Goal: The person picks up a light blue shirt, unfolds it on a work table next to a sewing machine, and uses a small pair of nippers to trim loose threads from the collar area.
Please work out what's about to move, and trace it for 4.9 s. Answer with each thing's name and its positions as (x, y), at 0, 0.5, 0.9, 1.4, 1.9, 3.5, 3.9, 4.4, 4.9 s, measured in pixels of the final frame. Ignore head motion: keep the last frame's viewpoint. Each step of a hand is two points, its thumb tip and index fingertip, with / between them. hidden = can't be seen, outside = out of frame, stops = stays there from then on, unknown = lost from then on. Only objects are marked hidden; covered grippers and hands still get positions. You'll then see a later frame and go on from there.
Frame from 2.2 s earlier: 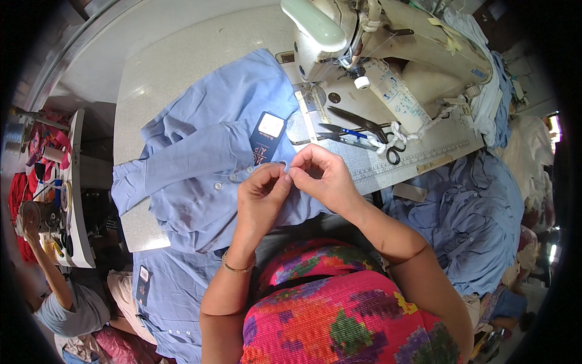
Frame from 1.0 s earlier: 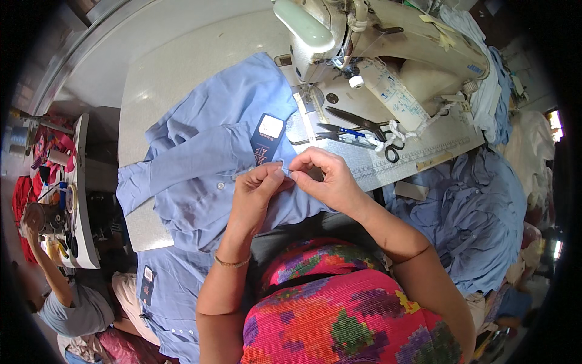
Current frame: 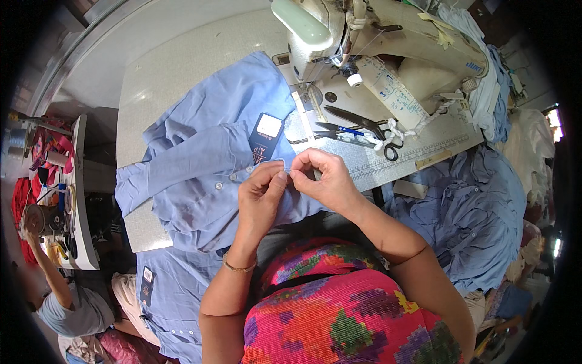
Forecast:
small blue-handled thread nippers: (339, 132) (339, 132) (339, 132) (339, 132) (336, 131) (321, 168) (321, 167) (312, 167) (320, 167)
left hand: (283, 174)/(286, 173) (284, 175)/(287, 174) (283, 170)/(289, 167) (289, 164)/(291, 168) (288, 161)/(291, 168) (286, 158)/(291, 165) stops
right hand: (293, 176)/(294, 171) (294, 176)/(295, 171) (299, 170)/(294, 164) (301, 169)/(299, 166) (347, 139)/(334, 122) (314, 175)/(316, 161) (315, 174)/(316, 161) (309, 174)/(310, 157) (312, 173)/(312, 157)

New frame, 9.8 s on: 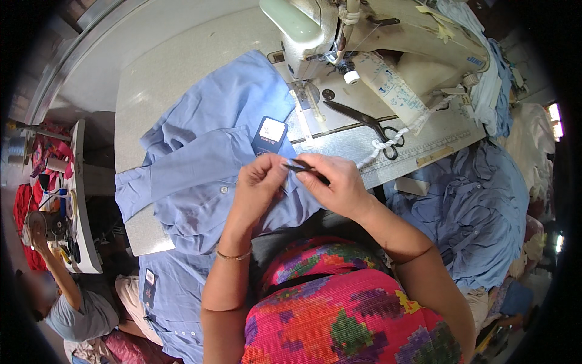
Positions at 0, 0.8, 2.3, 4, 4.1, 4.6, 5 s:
small blue-handled thread nippers: (308, 168) (317, 172) (319, 166) (309, 180) (308, 180) (330, 164) (318, 176)
right hand: (303, 175)/(300, 155) (312, 177)/(310, 160) (304, 172)/(309, 159) (297, 180)/(303, 170) (295, 180)/(304, 170) (307, 171)/(315, 159) (304, 178)/(305, 166)

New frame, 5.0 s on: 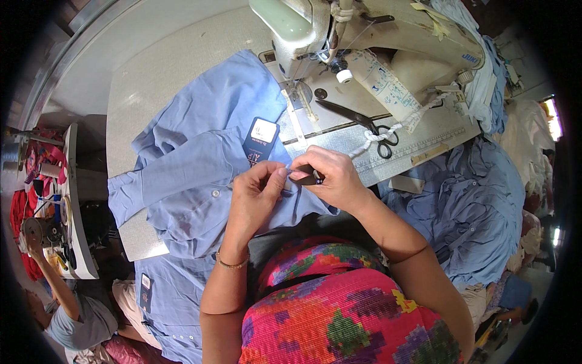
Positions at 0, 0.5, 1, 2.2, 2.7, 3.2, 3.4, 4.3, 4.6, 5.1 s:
small blue-handled thread nippers: (312, 177) (309, 186) (308, 181) (299, 187) (319, 176) (300, 188) (302, 186) (312, 173) (309, 172) (318, 160)
right hand: (297, 179)/(298, 167) (294, 188)/(299, 173) (296, 182)/(297, 170) (297, 179)/(297, 173) (301, 176)/(300, 163) (298, 178)/(297, 171) (296, 179)/(299, 171) (300, 185)/(307, 169) (299, 183)/(305, 170) (303, 170)/(311, 160)

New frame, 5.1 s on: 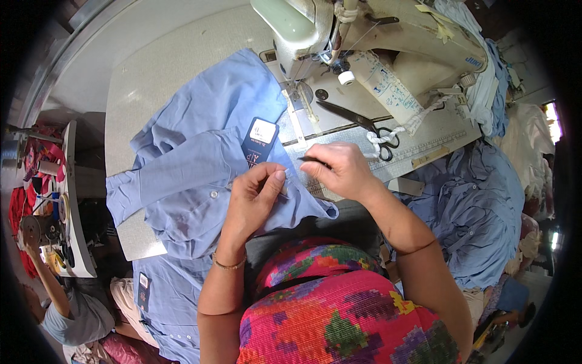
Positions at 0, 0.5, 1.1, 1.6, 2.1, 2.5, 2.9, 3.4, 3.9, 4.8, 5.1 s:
small blue-handled thread nippers: (317, 162) (307, 185) (313, 182) (310, 202) (307, 186) (299, 188) (323, 165) (308, 174) (304, 174) (323, 154) (325, 139)
right hand: (302, 172)/(310, 162) (294, 185)/(297, 173) (299, 181)/(300, 172) (297, 200)/(299, 189) (296, 185)/(299, 174) (291, 186)/(299, 177) (297, 175)/(311, 162) (298, 187)/(306, 169) (297, 185)/(307, 172) (305, 160)/(315, 153) (314, 146)/(320, 129)

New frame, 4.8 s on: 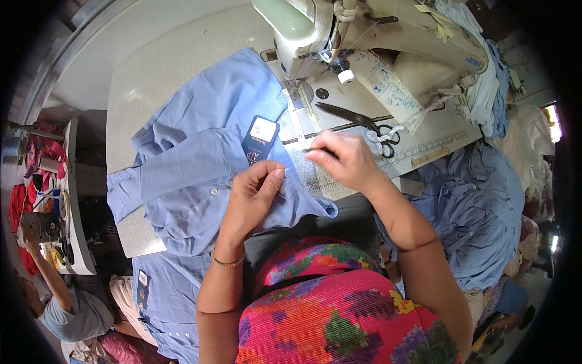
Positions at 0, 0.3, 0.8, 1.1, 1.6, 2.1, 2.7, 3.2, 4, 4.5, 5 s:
light blue shirt: (213, 159) (213, 159) (212, 159) (210, 160) (211, 158) (220, 138) (210, 138) stops
small blue-handled thread nippers: (324, 152) (326, 138) (335, 140) (335, 140) (335, 140) (335, 140) (326, 137) (326, 140) (306, 163) (303, 161) (301, 161)
left hand: (281, 171)/(285, 175) (281, 169)/(285, 170) (274, 172)/(274, 167) (280, 181)/(293, 189) (282, 180)/(290, 191) (135, 151)/(161, 145) (270, 153)/(276, 158) (272, 155)/(278, 156) (268, 156)/(273, 156) stops
right hand: (306, 158)/(316, 151) (315, 145)/(321, 128) (294, 178)/(293, 169) (301, 188)/(299, 183) (306, 180)/(308, 173) (227, 206)/(207, 186) (331, 160)/(323, 144) (336, 158)/(328, 142) (299, 173)/(297, 161) (296, 171)/(294, 160) (292, 171)/(287, 167)

